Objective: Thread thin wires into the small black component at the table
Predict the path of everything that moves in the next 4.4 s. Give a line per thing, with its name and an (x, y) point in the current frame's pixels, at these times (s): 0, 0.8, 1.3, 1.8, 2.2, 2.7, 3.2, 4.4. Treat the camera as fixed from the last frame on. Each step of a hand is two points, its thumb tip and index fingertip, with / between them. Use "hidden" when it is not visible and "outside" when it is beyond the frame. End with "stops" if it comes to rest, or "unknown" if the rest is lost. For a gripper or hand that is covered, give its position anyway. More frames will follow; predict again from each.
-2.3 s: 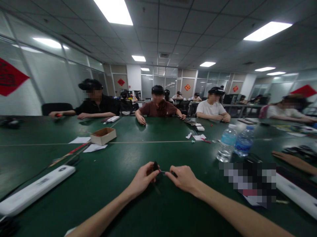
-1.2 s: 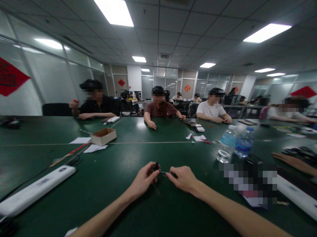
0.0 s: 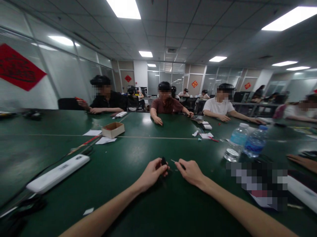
left hand: (168, 166)/(169, 166) (166, 162)/(167, 159) (166, 164)/(168, 161) (165, 164)/(168, 162) (169, 168)/(172, 168) (165, 163)/(167, 160) stops

